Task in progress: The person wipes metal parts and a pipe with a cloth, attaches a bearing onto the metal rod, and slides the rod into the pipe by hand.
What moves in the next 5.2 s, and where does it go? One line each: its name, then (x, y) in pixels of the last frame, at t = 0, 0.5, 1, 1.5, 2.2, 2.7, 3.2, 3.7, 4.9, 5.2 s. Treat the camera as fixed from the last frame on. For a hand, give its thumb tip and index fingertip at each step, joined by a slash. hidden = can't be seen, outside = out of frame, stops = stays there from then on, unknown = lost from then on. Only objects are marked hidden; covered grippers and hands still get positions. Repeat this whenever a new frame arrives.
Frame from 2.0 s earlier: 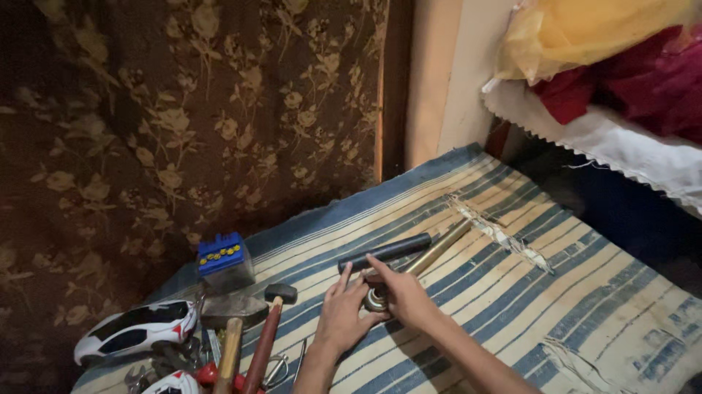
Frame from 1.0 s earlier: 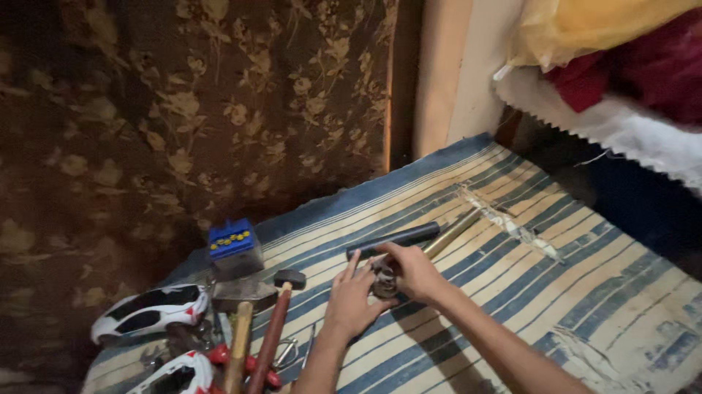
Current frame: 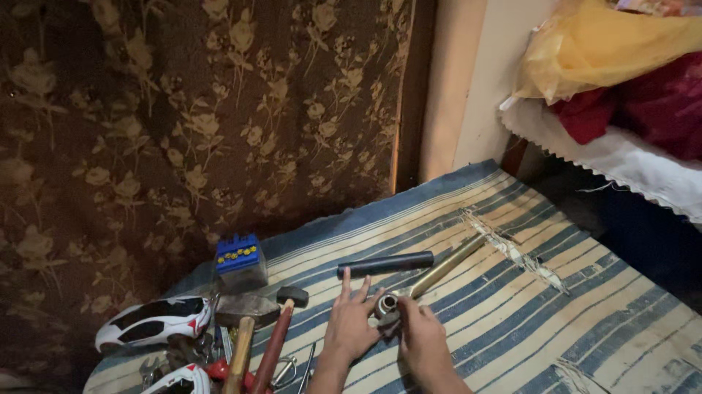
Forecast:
brass-colored metal rod with bearing end: (434, 275) (434, 275) (434, 275) (434, 275) (434, 275) (434, 275) (434, 275) (434, 275) (465, 277) (460, 277)
small dark gray cloth: (391, 323) (374, 309) (399, 285) (386, 327) (408, 325) (415, 314) (433, 307) (471, 324) (479, 327) (476, 334)
left hand: (389, 328)/(384, 289) (385, 323)/(371, 277) (399, 328)/(384, 291) (377, 322)/(384, 288) (398, 300)/(398, 292) (414, 268)/(409, 270) (391, 289)/(389, 293) (376, 303)/(377, 312) (432, 295)/(442, 292) (425, 304)/(437, 298)
right hand: (406, 323)/(401, 299) (375, 323)/(367, 307) (400, 282)/(402, 273) (394, 329)/(389, 320) (408, 311)/(407, 313) (434, 299)/(417, 267) (412, 297)/(408, 290) (408, 314)/(396, 296) (461, 318)/(457, 294) (454, 323)/(444, 290)

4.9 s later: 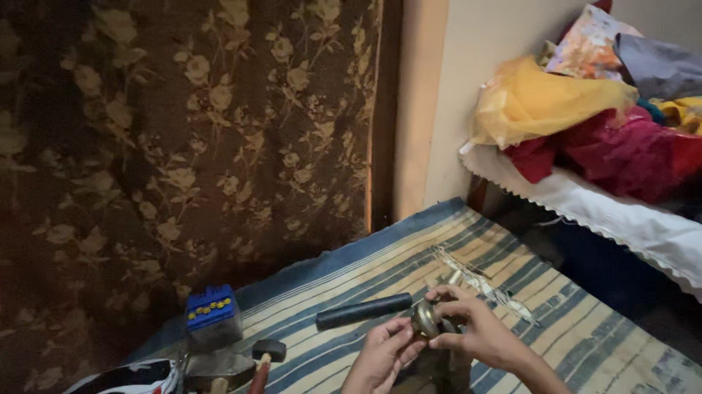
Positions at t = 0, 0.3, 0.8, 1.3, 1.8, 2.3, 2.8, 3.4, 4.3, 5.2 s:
brass-colored metal rod with bearing end: (435, 308) (430, 305) (431, 300) (449, 283) (451, 291) (454, 294) (467, 299) (472, 294) (460, 287) (459, 316)
small dark gray cloth: (452, 356) (449, 363) (453, 367) (471, 349) (477, 351) (475, 347) (485, 332) (503, 348) (450, 334) (356, 333)
left hand: (409, 326)/(419, 322) (403, 335)/(414, 328) (419, 342)/(430, 341) (435, 343)/(450, 349) (441, 341)/(461, 339) (431, 316)/(458, 317) (445, 319)/(467, 320) (455, 318)/(478, 326) (441, 331)/(450, 331) (339, 289)/(344, 296)
right hand: (435, 348)/(430, 325) (429, 353)/(418, 321) (446, 362)/(429, 336) (463, 363)/(450, 348) (470, 339)/(460, 326) (469, 318)/(469, 316) (487, 329)/(482, 321) (494, 324)/(494, 312) (478, 339)/(473, 331) (447, 345)/(447, 348)

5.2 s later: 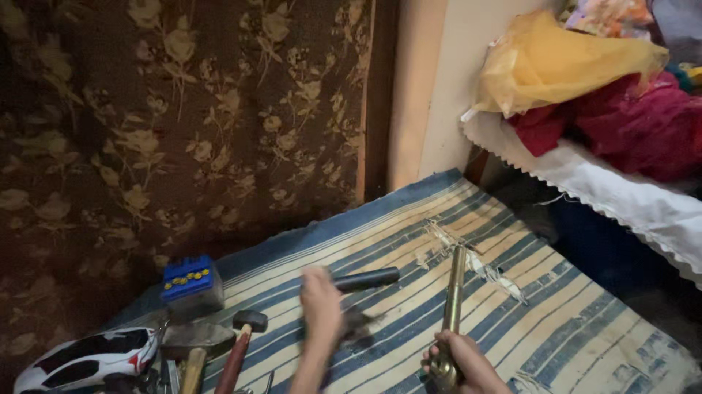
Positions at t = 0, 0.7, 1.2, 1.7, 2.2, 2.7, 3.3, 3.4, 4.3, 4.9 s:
brass-colored metal rod with bearing end: (452, 313) (432, 296) (422, 286) (412, 271) (411, 268) (409, 280) (403, 295) (401, 299) (400, 285) (424, 212)
small dark gray cloth: (340, 320) (380, 327) (372, 328) (348, 306) (365, 300) (349, 297) (450, 308) (489, 303) (459, 271) (461, 258)
left hand: (324, 273)/(329, 280) (394, 331)/(405, 315) (351, 293)/(353, 277) (345, 284)/(338, 271) (363, 308)/(345, 295) (345, 286)/(338, 290) (382, 308)/(387, 321) (372, 305)/(373, 322) (447, 258)/(428, 248) (441, 212)/(419, 221)
right hand: (437, 334)/(437, 337) (410, 309)/(407, 315) (401, 289)/(394, 294) (387, 273)/(380, 281) (378, 270)/(369, 277) (405, 289)/(404, 297) (473, 302)/(466, 294) (502, 285)/(495, 280) (469, 250)/(467, 257) (474, 246)/(473, 246)

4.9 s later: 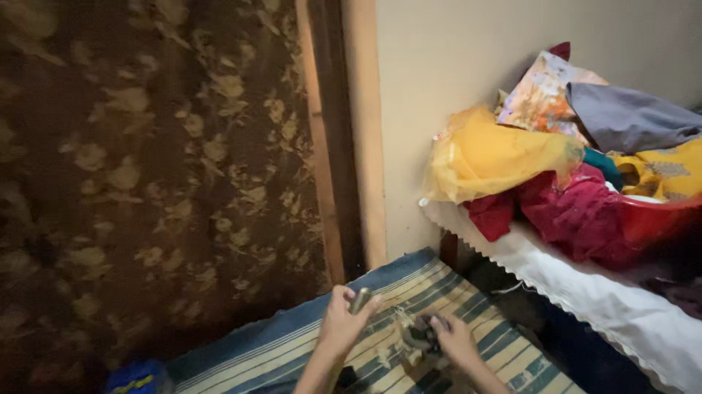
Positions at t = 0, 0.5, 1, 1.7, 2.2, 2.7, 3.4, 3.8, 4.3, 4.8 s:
brass-colored metal rod with bearing end: (359, 303) outside outside outside outside outside outside outside outside outside
black pipe: (344, 378) (344, 378) (344, 378) (344, 378) (344, 378) (344, 378) (344, 378) (344, 378) (344, 378) (315, 379)
small dark gray cloth: (422, 334) outside outside outside outside outside outside (252, 361) outside outside
left hand: (374, 303)/(355, 311) (296, 360)/(290, 342) (272, 345)/(282, 326) (323, 363)/(310, 331) (302, 355)/(308, 333) (319, 315)/(315, 291) (279, 307)/(302, 291) (312, 361)/(308, 349) (251, 354)/(234, 374) (254, 354)/(237, 370)
right hand: (433, 321)/(436, 319) outside/(218, 367) (245, 335)/(257, 320) (244, 339)/(240, 327) (234, 379)/(217, 353) (249, 297)/(252, 297) (228, 292)/(248, 300) (282, 289)/(301, 305) outside (334, 390)/(340, 360)

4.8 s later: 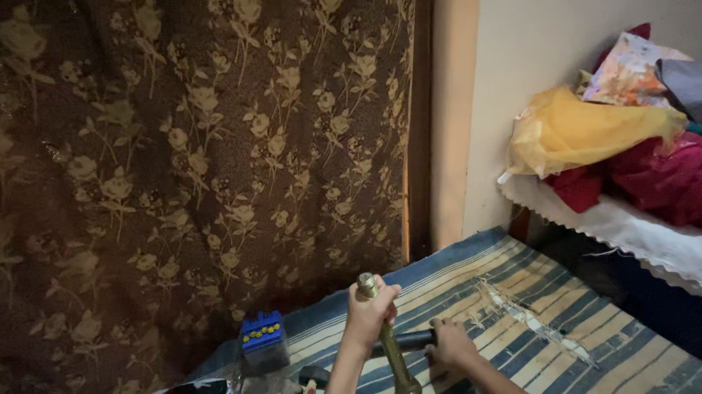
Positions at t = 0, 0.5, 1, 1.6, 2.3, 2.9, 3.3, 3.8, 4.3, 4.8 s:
brass-colored metal rod with bearing end: (388, 341) (384, 349) (393, 356) (407, 372) (377, 350) (473, 348) (586, 316) (551, 228) (482, 214) (486, 263)
black pipe: (406, 341) (422, 341) (473, 321) (429, 280) (330, 276) (491, 282) outside outside (624, 163) (558, 221)
left hand: (397, 288)/(384, 300) (393, 290)/(380, 306) (411, 305)/(396, 302) (440, 327)/(414, 298) (380, 299)/(375, 313) (426, 305)/(397, 276) (500, 343)/(503, 318) (552, 284)/(536, 277) (515, 232)/(516, 247) (516, 275)/(512, 281)
right hand: (430, 349)/(432, 324) (440, 306)/(445, 298) (472, 203)/(481, 216) (407, 211)/(420, 206) (367, 369)/(370, 362) (459, 354)/(461, 315) (521, 339)/(500, 292) (616, 168)/(590, 168) (539, 256)/(531, 266) (524, 286)/(531, 286)

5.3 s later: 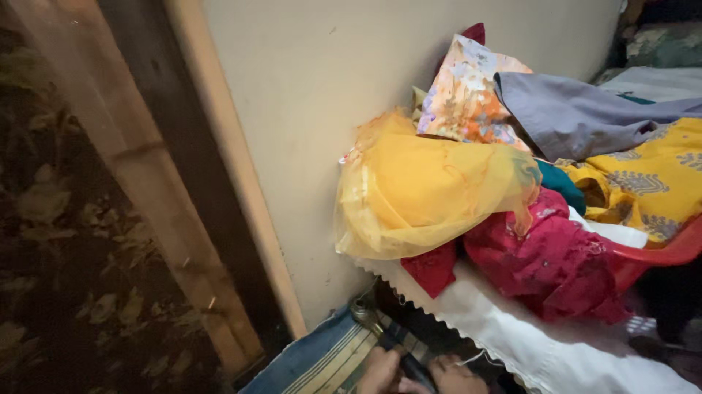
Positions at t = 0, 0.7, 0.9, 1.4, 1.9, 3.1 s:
brass-colored metal rod with bearing end: (375, 326) (363, 328) (366, 324) (367, 327) (366, 324) (367, 315)
black pipe: (415, 370) (409, 362) (414, 360) (414, 364) (413, 360) (412, 352)
left hand: (404, 347)/(406, 355) (389, 341)/(378, 344) (382, 338)/(378, 346) (378, 337)/(374, 341) (378, 334)/(373, 336) (357, 355)/(357, 357)

